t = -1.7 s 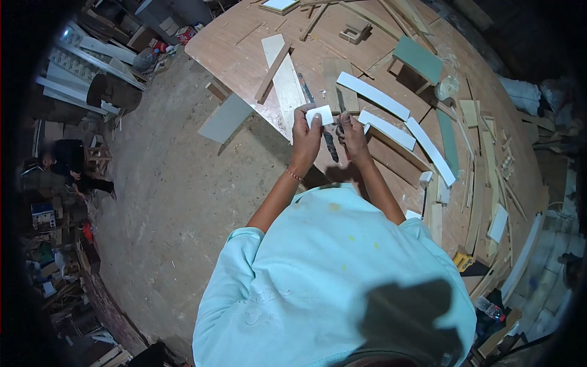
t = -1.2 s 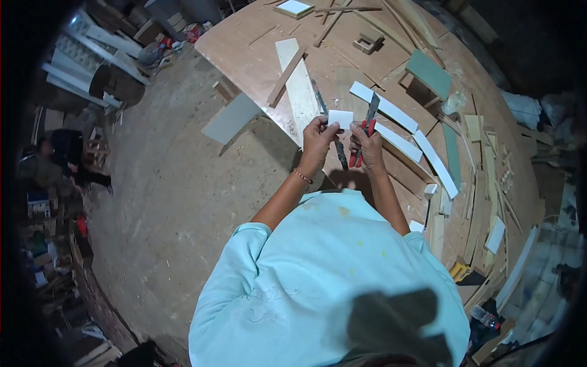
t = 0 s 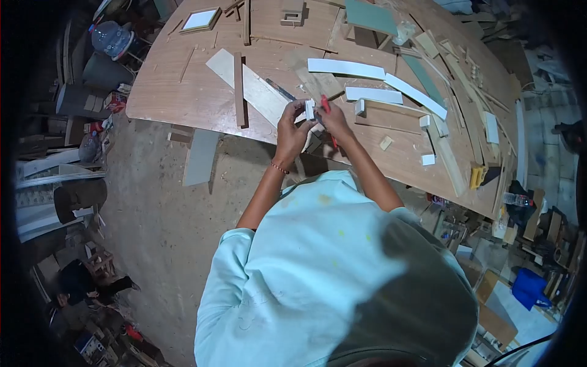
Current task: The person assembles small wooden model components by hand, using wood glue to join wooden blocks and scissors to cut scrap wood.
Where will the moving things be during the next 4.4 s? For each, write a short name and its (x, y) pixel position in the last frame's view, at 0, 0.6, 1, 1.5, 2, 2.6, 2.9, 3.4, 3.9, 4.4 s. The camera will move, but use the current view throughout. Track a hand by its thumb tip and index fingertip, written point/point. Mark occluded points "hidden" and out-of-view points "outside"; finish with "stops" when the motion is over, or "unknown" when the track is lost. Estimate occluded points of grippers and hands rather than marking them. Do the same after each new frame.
small white wooden block: (310, 110) (312, 107) (313, 108) (309, 106) (306, 106) (323, 125) (334, 130) (322, 129) (328, 111) (368, 85)
red utility knife: (328, 115) (340, 98) (337, 104) (324, 111) (341, 103) (342, 125) (346, 131) (347, 123) (353, 129) (359, 134)
left hand: (314, 120)/(306, 102) (313, 119)/(304, 98) (311, 118)/(307, 100) (311, 115)/(303, 97) (313, 116)/(298, 100) (326, 129)/(324, 124) (333, 129)/(334, 128) (324, 131)/(320, 128) (333, 110)/(331, 110) (371, 84)/(370, 83)
right hand: (315, 109)/(320, 107) (321, 104)/(326, 104) (321, 105)/(330, 107) (314, 115)/(322, 112) (325, 108)/(330, 106) (338, 127)/(348, 133) (347, 141)/(354, 128) (349, 126)/(350, 120) (344, 109)/(344, 104) (386, 81)/(386, 79)

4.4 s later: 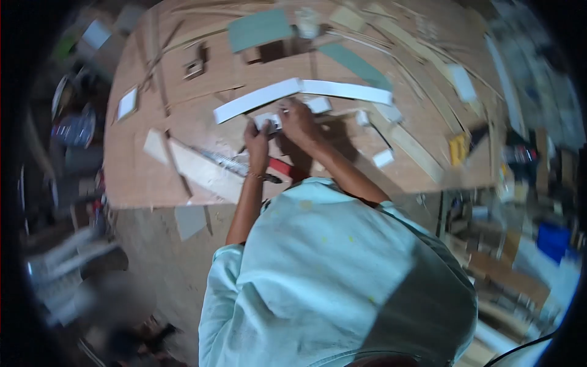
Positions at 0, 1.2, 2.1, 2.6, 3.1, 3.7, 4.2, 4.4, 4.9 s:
small white wooden block: (264, 122) (199, 162) (220, 162) (227, 163) (225, 163) (224, 165) (224, 171) (224, 167) (221, 166)
flat wooden sanding block: (234, 128) (218, 121) (208, 137) (211, 132) (219, 124) (210, 126) (203, 142) (215, 119) (205, 134)
left hand: (267, 120)/(267, 119) (199, 160)/(200, 156) (219, 160)/(222, 154) (224, 161)/(227, 155) (218, 158)/(227, 161) (215, 156)/(225, 162) (215, 160)/(222, 165) (215, 163)/(224, 168) (211, 162)/(219, 165)
right hand: (281, 109)/(282, 105) (214, 129)/(224, 116) (212, 152)/(214, 130) (208, 147)/(213, 125) (217, 138)/(219, 128) (209, 145)/(212, 120) (209, 166)/(206, 136) (211, 142)/(212, 114) (210, 162)/(204, 132)

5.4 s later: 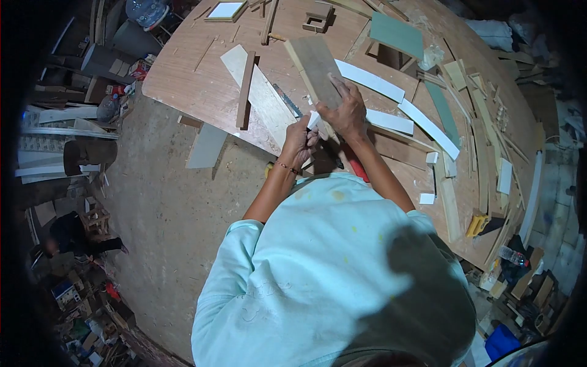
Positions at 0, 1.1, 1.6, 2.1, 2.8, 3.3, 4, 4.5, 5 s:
small white wooden block: (314, 119) (324, 141) (354, 156) (383, 167) (402, 145) (401, 143) stops
flat wooden sanding block: (318, 81) (309, 104) stops
left hand: (309, 112)/(315, 120) (319, 136)/(329, 141) (357, 155)/(355, 160) (379, 176)/(379, 165) (399, 157)/(401, 148) (398, 156)/(400, 147) stops
right hand: (318, 105)/(334, 77) (331, 135)/(333, 138) (372, 159)/(373, 162) (382, 179)/(386, 175) (399, 155)/(404, 155) (399, 153)/(404, 153) stops

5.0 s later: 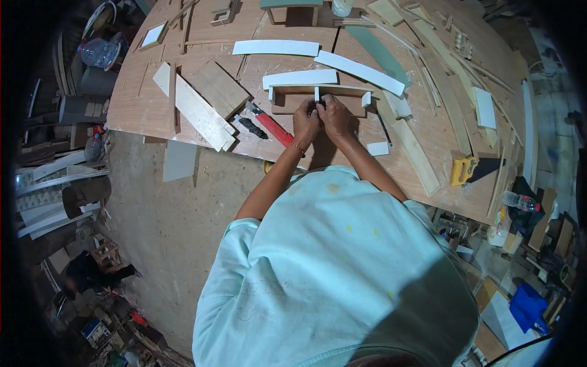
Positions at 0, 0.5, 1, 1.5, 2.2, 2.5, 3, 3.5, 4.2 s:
small white wooden block: (316, 94) (316, 93) (314, 96) (315, 97) (316, 93) (316, 93) (317, 93) (316, 94) (327, 65)
left hand: (315, 110)/(316, 100) (313, 110)/(314, 100) (311, 104)/(306, 101) (314, 107)/(309, 106) (315, 103)/(314, 94) (315, 103)/(314, 96) (308, 110)/(308, 99) (320, 101)/(314, 99) (327, 69)/(321, 68)
right hand: (317, 105)/(324, 101) (317, 103)/(324, 100) (324, 102)/(325, 95) (320, 109)/(322, 96) (321, 104)/(323, 96) (322, 104)/(323, 96) (318, 106)/(325, 97) (328, 103)/(325, 97) (335, 74)/(338, 71)

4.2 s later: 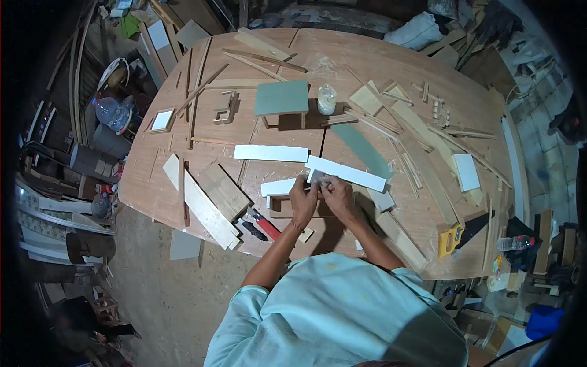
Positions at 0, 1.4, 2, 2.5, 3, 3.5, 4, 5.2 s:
small white wooden block: (314, 177) (318, 124) (322, 116) (317, 118) (307, 147) (303, 159) (303, 162) (306, 165)
flat glue spreader stick: (327, 94) (334, 82) (329, 90) (341, 87) (330, 139) (329, 150) (322, 165) (326, 162)
left hand: (314, 181)/(309, 180) (313, 128)/(316, 130) (318, 119)/(323, 120) (312, 122)/(317, 123) (300, 151)/(307, 150) (296, 165)/(301, 166) (295, 167)/(301, 167) (298, 170)/(303, 169)
right hand: (321, 186)/(324, 181) (335, 78)/(339, 78) (327, 90)/(331, 90) (355, 83)/(350, 89) (346, 130)/(344, 138) (348, 140)/(345, 148) (339, 152)/(336, 159) (347, 153)/(344, 151)

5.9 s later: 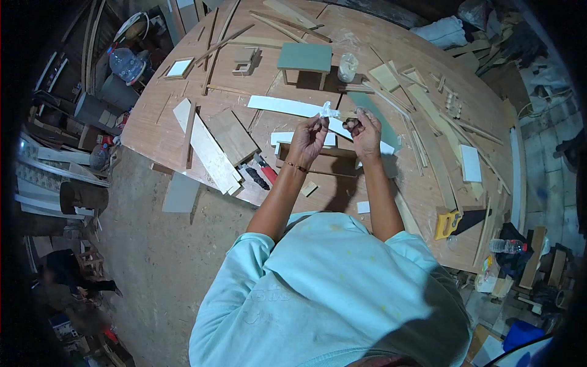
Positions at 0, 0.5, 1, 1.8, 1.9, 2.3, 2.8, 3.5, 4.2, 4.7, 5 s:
flat glue spreader stick: (343, 115) (345, 110) (356, 102) (356, 103) (356, 104) (357, 109) (348, 112) (336, 118) (348, 115) (338, 121) (350, 114)
left hand: (316, 115)/(321, 114) (319, 115)/(322, 115) (324, 116)/(329, 117) (330, 117)/(330, 110) (331, 116)/(326, 109) (328, 122)/(322, 115) (322, 122)/(315, 119) (320, 125)/(313, 121) (322, 126)/(317, 123) stops
right hand: (362, 110)/(360, 109) (360, 113)/(358, 108) (366, 108)/(365, 103) (366, 108)/(366, 104) (368, 110)/(368, 105) (370, 115)/(368, 111) (361, 115)/(359, 114) (351, 118)/(347, 118) (357, 116)/(355, 117) (351, 116)/(347, 116) (361, 115)/(358, 114)

